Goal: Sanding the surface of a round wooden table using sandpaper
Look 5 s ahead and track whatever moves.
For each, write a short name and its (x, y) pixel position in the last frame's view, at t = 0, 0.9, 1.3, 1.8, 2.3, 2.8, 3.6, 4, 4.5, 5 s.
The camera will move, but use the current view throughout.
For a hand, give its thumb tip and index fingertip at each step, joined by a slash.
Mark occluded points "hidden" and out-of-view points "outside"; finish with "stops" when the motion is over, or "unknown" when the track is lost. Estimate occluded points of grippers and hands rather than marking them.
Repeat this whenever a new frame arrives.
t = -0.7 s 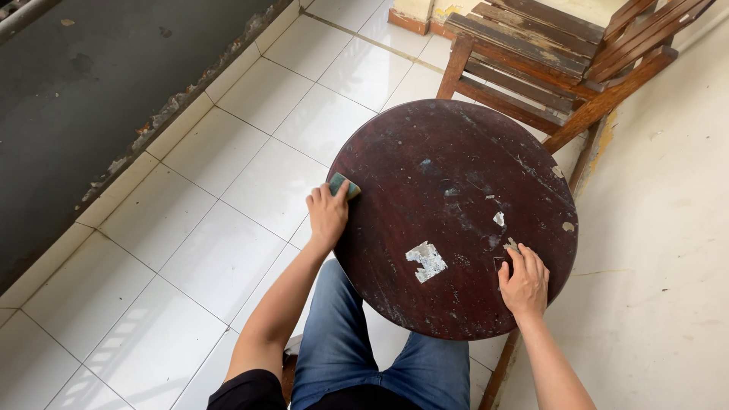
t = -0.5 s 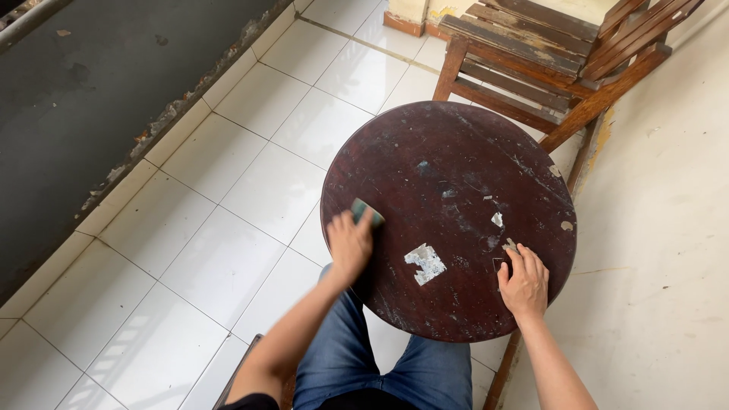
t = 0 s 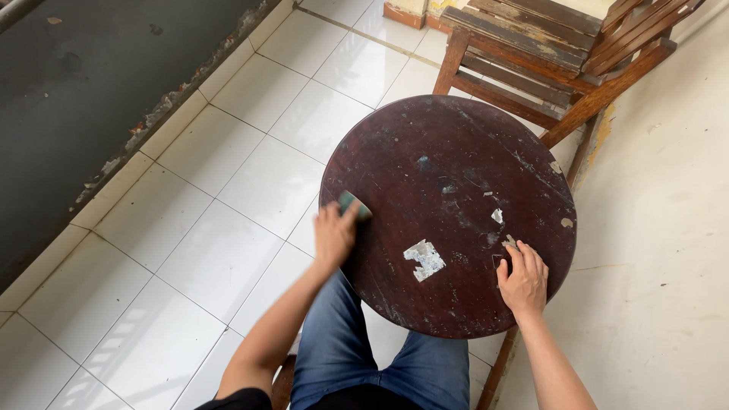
green sanding pad: (354, 206) (340, 185) (427, 283) (349, 187) (354, 186) (418, 260) (430, 293) (352, 181) (423, 276) (365, 199)
left hand: (353, 221)/(360, 208) (342, 198)/(344, 183) (417, 291)/(432, 275) (350, 202)/(355, 189) (352, 200)/(360, 188) (410, 268)/(422, 257) (422, 296)/(436, 287) (354, 194)/(359, 182) (414, 280)/(427, 271) (363, 213)/(369, 199)

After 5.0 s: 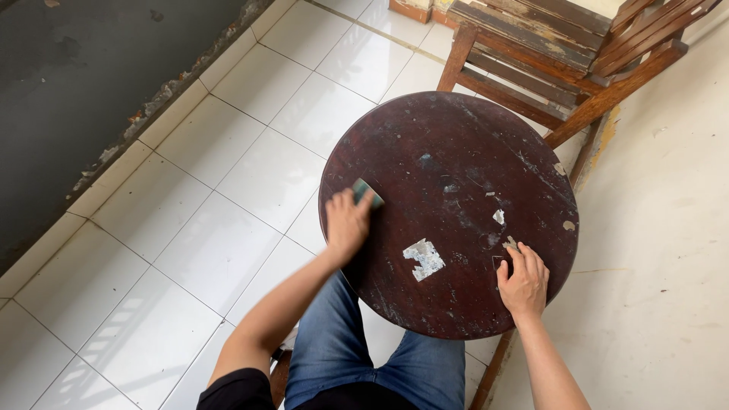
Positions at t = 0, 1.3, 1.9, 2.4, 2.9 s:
green sanding pad: (367, 195) (406, 238) (436, 289) (359, 186) (399, 226)
left hand: (364, 209)/(371, 195) (396, 249)/(410, 240) (427, 295)/(442, 285) (359, 201)/(365, 188) (384, 239)/(405, 223)

